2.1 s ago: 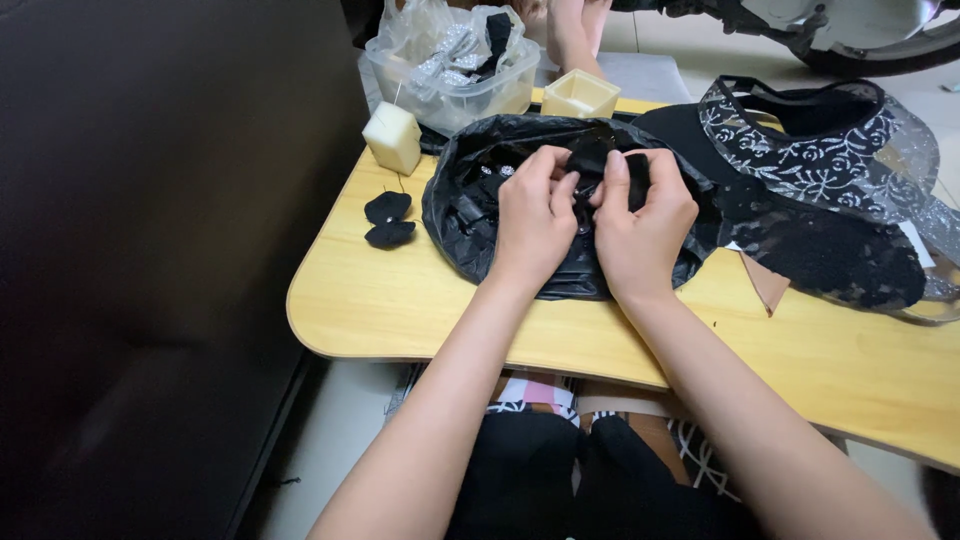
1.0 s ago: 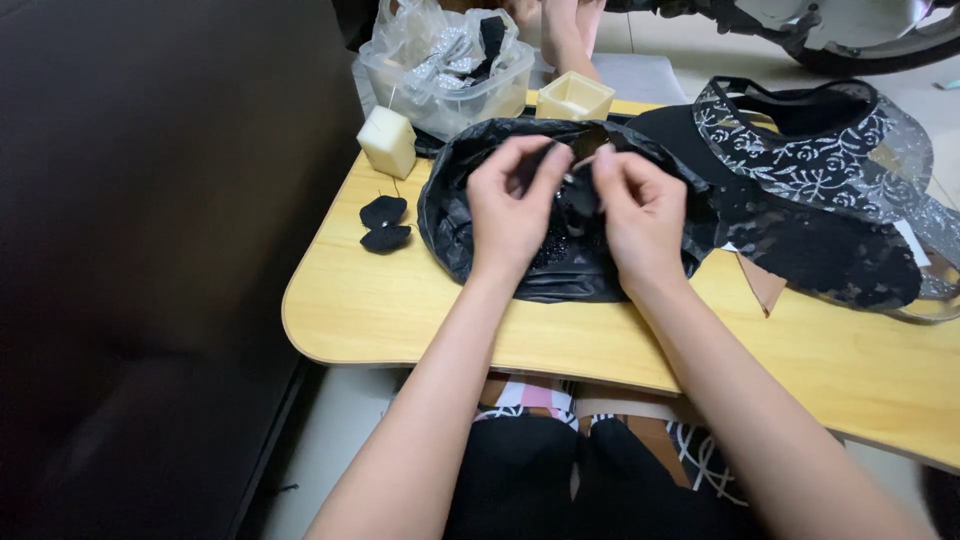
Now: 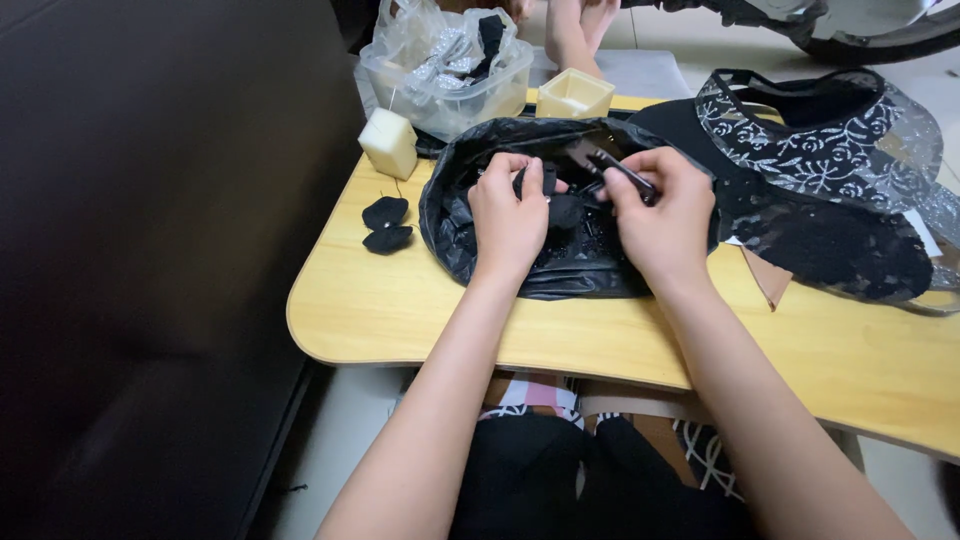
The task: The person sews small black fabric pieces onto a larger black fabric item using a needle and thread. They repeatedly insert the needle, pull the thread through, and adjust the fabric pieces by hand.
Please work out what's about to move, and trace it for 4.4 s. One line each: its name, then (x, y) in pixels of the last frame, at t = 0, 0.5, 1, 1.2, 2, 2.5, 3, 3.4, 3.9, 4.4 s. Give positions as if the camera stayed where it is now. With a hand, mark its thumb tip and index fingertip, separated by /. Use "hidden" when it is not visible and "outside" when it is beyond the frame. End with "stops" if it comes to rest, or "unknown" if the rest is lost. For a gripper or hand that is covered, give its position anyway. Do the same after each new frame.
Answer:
small black fabric bow with rhinestone: (550, 192) (525, 184) (532, 184) (532, 184) (547, 178) (549, 180) (560, 200) (561, 210) (567, 210) (569, 199)
black thread snips: (614, 166) (571, 187) (582, 195) (582, 195) (581, 190) (579, 192) (593, 182) (583, 189) stops
left hand: (536, 161)/(542, 167) (531, 166)/(535, 174) (541, 166)/(541, 172) (538, 165)/(539, 174) (546, 177)/(545, 174) (551, 177)/(547, 174) (547, 176)/(558, 159) (549, 178)/(555, 166) (556, 181)/(565, 176) (562, 187)/(569, 186)
right hand: (613, 174)/(616, 166) (578, 195)/(572, 190) (567, 201)/(597, 240) (569, 200)/(594, 242) (575, 189)/(596, 229) (573, 195)/(601, 226) (578, 188)/(605, 224) (577, 198)/(600, 226) (579, 198)/(610, 221) (581, 197)/(611, 218)

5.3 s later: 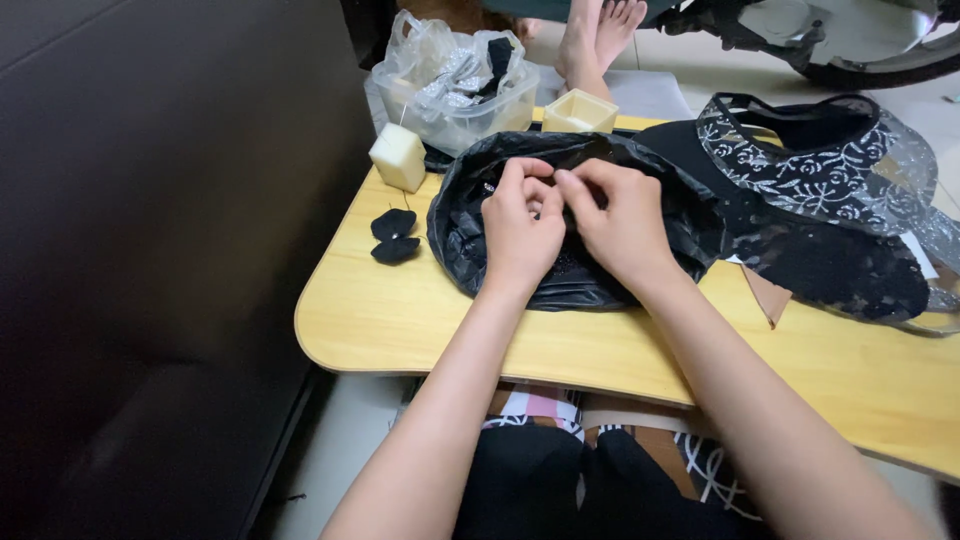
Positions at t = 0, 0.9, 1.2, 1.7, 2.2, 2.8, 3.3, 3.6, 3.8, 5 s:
small black fabric bow with rhinestone: (578, 195) (568, 202) (574, 201) (605, 186) (592, 204) (586, 198) (598, 194) (599, 194) (606, 189) (596, 193)
left hand: (555, 188)/(550, 174) (545, 172)/(553, 168) (544, 167)/(555, 173) (561, 173)/(576, 193) (582, 179)/(587, 207) (561, 169)/(567, 196) (578, 175)/(567, 182) (565, 165)/(564, 178) (546, 162)/(548, 177) (611, 210)/(587, 184)
right hand: (557, 173)/(557, 187) (596, 177)/(590, 185) (606, 174)/(599, 187) (585, 168)/(587, 192) (606, 161)/(593, 185) (607, 164)/(593, 182) (629, 162)/(617, 180) (634, 159)/(619, 176) stops

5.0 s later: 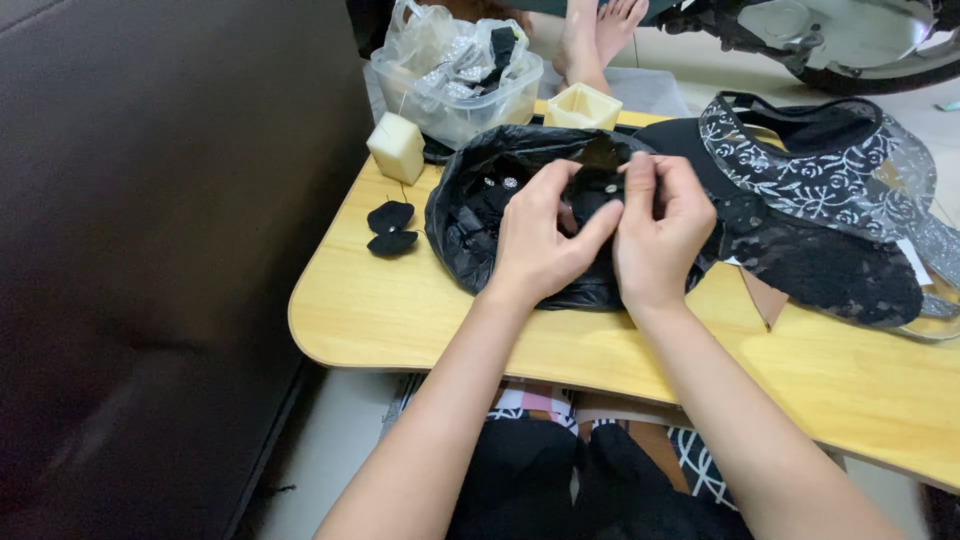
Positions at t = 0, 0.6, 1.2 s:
small black fabric bow with rhinestone: (600, 191) (581, 194) (349, 180)
left hand: (614, 208)/(591, 181) (588, 168)/(584, 194) (327, 167)/(333, 206)
right hand: (645, 152)/(627, 168) (623, 156)/(613, 173) (591, 169)/(593, 191)

